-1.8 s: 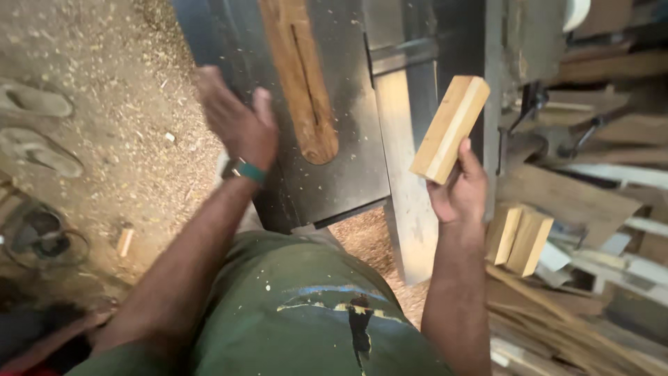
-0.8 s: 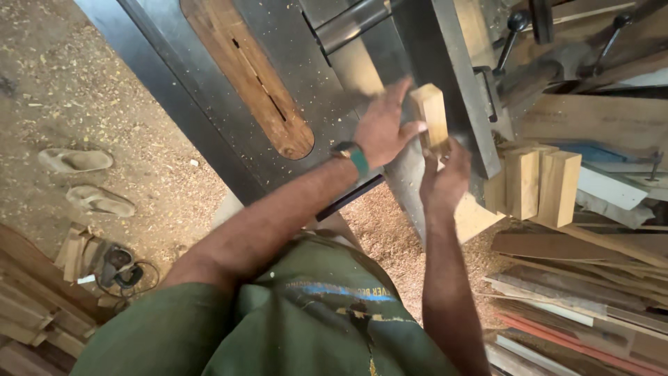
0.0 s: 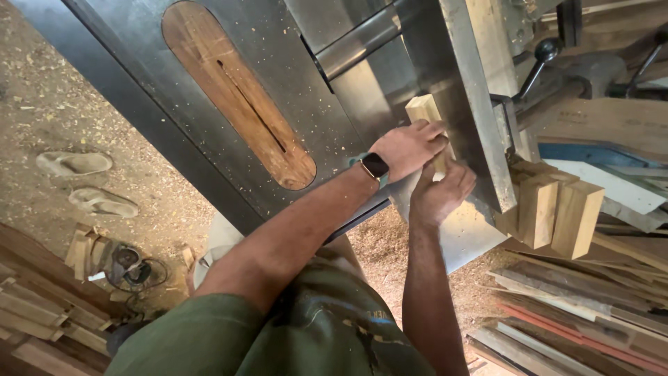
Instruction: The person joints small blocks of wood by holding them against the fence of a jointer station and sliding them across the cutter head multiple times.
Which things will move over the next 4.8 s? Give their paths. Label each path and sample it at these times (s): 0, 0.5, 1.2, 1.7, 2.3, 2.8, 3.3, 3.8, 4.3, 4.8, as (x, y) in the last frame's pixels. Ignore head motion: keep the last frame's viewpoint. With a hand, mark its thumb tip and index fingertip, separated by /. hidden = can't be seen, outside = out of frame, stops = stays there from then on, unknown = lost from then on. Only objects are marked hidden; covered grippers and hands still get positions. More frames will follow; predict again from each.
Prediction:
small light wooden block: (431, 133) (427, 131) (428, 134) (427, 125) (426, 126) (424, 123) (418, 108) (403, 77) (393, 55) (387, 36)
left hand: (426, 158)/(441, 143) (439, 156)/(438, 144) (426, 157)/(433, 147) (428, 156)/(437, 144) (430, 148)/(435, 145) (429, 150)/(436, 142) (422, 136)/(431, 127) (411, 104)/(418, 96) (400, 82)/(410, 71) (393, 62)/(402, 49)
right hand: (429, 158)/(447, 157) (444, 155)/(446, 149) (438, 158)/(441, 158) (439, 153)/(442, 143) (442, 153)/(446, 141) (436, 145)/(439, 138) (432, 134)/(435, 126) (415, 107)/(417, 92) (404, 86)/(407, 73) (401, 67)/(403, 54)

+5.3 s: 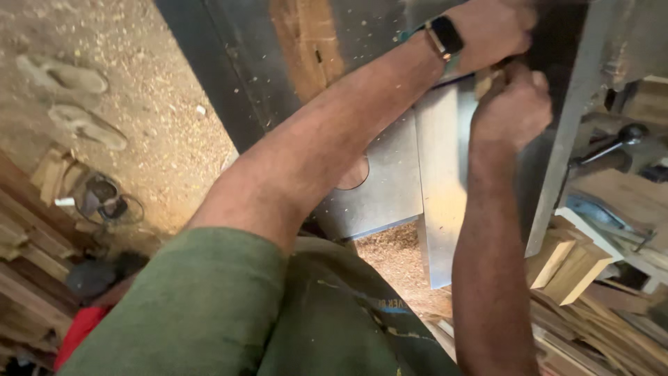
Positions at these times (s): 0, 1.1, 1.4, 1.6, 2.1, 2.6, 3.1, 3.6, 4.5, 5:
small light wooden block: (491, 52) outside outside (466, 150) (495, 179) (488, 174) (484, 172) (485, 168) stops
left hand: (505, 49)/(513, 46) outside outside (452, 167)/(470, 156) (481, 194)/(502, 188) (476, 189)/(494, 184) (473, 194)/(494, 189) (477, 196)/(488, 191) (479, 197)/(505, 187) (475, 201)/(492, 193)
right hand: (502, 74)/(506, 67) (495, 33)/(508, 14) (469, 156)/(489, 137) (460, 199)/(487, 170) (486, 206)/(509, 205) (481, 200)/(502, 196) (488, 204)/(491, 200) (471, 203)/(489, 202) (485, 206)/(485, 202) (494, 203)/(481, 198)

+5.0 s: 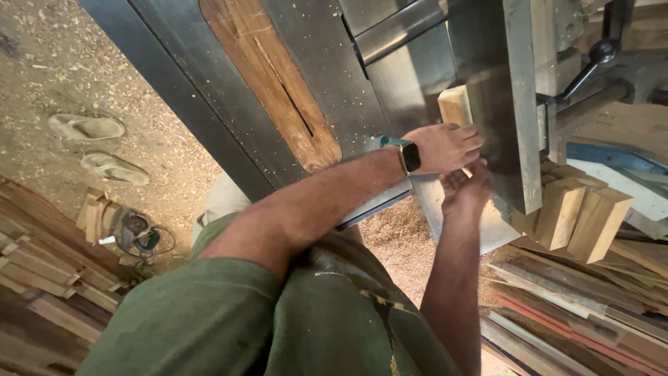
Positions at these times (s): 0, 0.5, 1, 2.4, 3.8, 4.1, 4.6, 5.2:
small light wooden block: (459, 125) (461, 122) (458, 119) (460, 124) (453, 96) (448, 78) (443, 58) (445, 63)
left hand: (454, 161)/(470, 150) (450, 158)/(462, 151) (444, 159)/(463, 147) (450, 156)/(472, 148) (452, 125)/(462, 118) (450, 111)/(455, 105) (447, 93)/(453, 87) (447, 99)/(451, 92)
right hand: (480, 161)/(468, 159) (477, 162)/(467, 155) (451, 156)/(468, 149) (471, 162)/(468, 158) (463, 127)/(469, 117) (457, 108)/(463, 100) (454, 90)/(458, 81) (457, 101)/(462, 90)

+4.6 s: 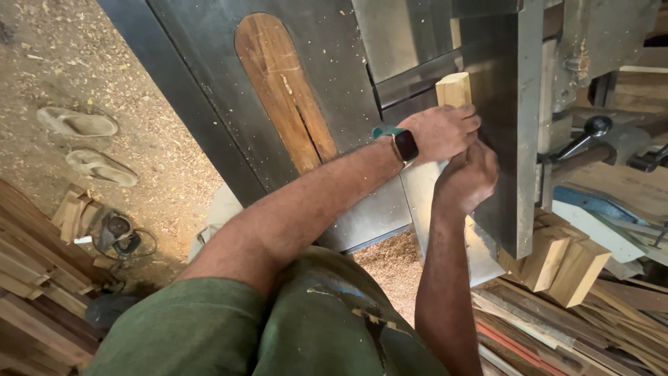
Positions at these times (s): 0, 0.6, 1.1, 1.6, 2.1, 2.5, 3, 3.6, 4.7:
small light wooden block: (456, 113) (457, 117) (448, 190) (445, 255) (433, 250) (428, 256) (454, 194) (468, 174) (467, 172)
left hand: (456, 144)/(462, 139) (455, 149)/(460, 143) (424, 221)/(436, 202) (424, 287)/(427, 250) (415, 263)/(419, 243) (423, 277)/(426, 242) (451, 219)/(441, 186) (457, 198)/(473, 185) (463, 191)/(477, 185)
right hand: (465, 145)/(469, 137) (466, 153)/(471, 143) (441, 212)/(447, 199) (440, 271)/(423, 253) (430, 273)/(411, 260) (437, 277)/(414, 265) (470, 227)/(454, 217) (460, 208)/(484, 204) (472, 198)/(479, 195)

